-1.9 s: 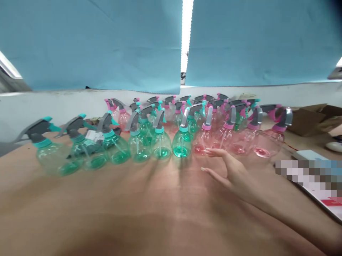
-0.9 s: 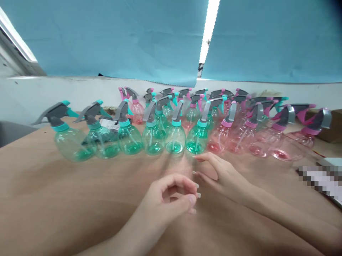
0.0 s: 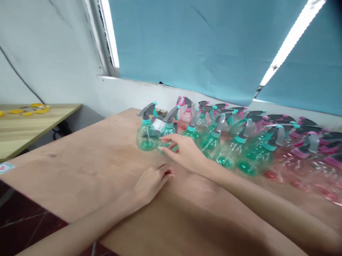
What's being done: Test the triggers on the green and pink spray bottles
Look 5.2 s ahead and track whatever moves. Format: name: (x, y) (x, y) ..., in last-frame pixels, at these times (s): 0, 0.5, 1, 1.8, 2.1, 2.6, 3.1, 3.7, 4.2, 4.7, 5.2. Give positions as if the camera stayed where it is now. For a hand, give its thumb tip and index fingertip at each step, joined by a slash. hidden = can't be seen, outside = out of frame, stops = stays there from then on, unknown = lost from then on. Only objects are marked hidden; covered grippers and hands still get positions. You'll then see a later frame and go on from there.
green spray bottle with grey head: (147, 129) (146, 130) (143, 132) (220, 183) (275, 195) (293, 202) (281, 199) (280, 199) (276, 198) (281, 199) (289, 198)
left hand: (172, 171)/(172, 178) (144, 167)/(139, 170) (136, 165)/(137, 170) (198, 192)/(196, 195) (258, 191)/(255, 193) (287, 188)/(285, 189) (310, 177)/(299, 178) (303, 175)/(301, 176) (327, 194)/(312, 165) outside (341, 197)/(331, 173)
right hand: (162, 148)/(160, 140) (139, 134)/(145, 122) (134, 136)/(143, 129) (226, 203)/(228, 182) (292, 218)/(290, 200) (335, 250)/(304, 185) (312, 242)/(289, 186) (307, 240)/(292, 188) (299, 236)/(286, 188) (293, 244)/(279, 188) (299, 226)/(278, 197)

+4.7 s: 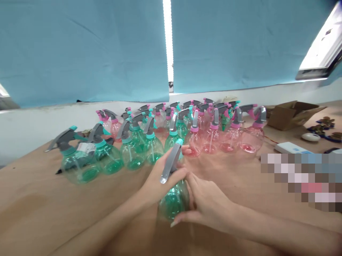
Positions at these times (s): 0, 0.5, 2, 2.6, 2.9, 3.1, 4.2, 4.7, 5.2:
green spray bottle with grey head: (173, 186) (173, 183) (172, 178) stops
left hand: (189, 169)/(190, 149) (186, 171)/(188, 151) (181, 166)/(187, 147) (182, 166)/(187, 146) (181, 166)/(186, 147) (181, 166)/(186, 148) (181, 168)/(185, 148) (180, 165)/(184, 148) (179, 165)/(185, 151)
right hand: (174, 227)/(174, 176) (196, 199)/(190, 178) (197, 196)/(191, 179) stops

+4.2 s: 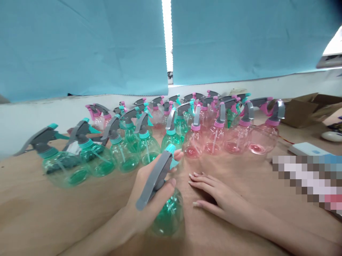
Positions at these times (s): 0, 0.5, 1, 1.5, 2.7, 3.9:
left hand: (176, 181)/(182, 155) (175, 177)/(182, 154) (174, 176)/(182, 157) (175, 177)/(182, 158) (174, 173)/(178, 153) (181, 181)/(186, 152)

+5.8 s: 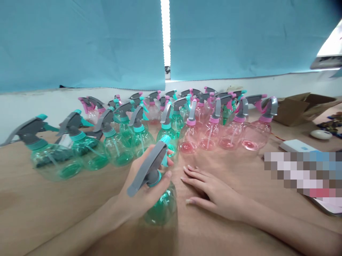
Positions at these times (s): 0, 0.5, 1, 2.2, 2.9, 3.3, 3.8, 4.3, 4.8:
green spray bottle with grey head: (156, 186) (157, 185) (157, 185) (157, 185) (149, 189) (144, 191) outside outside outside
left hand: (172, 172)/(174, 159) (172, 171)/(174, 148) (171, 171)/(174, 149) (172, 170)/(173, 157) unknown

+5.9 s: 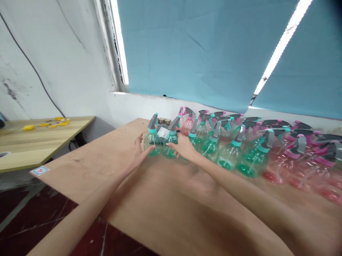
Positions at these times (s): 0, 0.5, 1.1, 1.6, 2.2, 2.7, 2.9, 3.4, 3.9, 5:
green spray bottle with grey head: (152, 138) (154, 131) stops
green spray bottle with grey head: (172, 141) (173, 146) (241, 181) (289, 192) (286, 196) (281, 197) (289, 197) (277, 192) (274, 192) (278, 194)
left hand: (154, 145)/(142, 133) (159, 166)/(155, 170) (226, 202)/(226, 207) (262, 185)/(266, 189) (281, 177)/(281, 178) (315, 175)/(296, 160) outside/(307, 153) (304, 187)/(302, 166) (303, 189)/(300, 177) (306, 193)/(306, 170)
right hand: (165, 142)/(172, 135) (169, 152)/(176, 141) (250, 196)/(251, 178) (306, 211)/(298, 187) (306, 221)/(298, 193) (298, 221)/(290, 190) (289, 216)/(283, 187) (292, 233)/(277, 185) (284, 212)/(271, 191) (282, 210)/(269, 194)

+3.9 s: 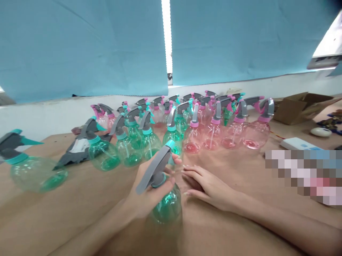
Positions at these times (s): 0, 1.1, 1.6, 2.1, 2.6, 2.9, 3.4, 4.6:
left hand: (175, 177)/(179, 162) (178, 180)/(183, 152) (178, 181)/(183, 150) (177, 181)/(184, 152) (176, 180)/(183, 155) (176, 179)/(179, 173) (176, 180)/(184, 155) (177, 180)/(183, 151)

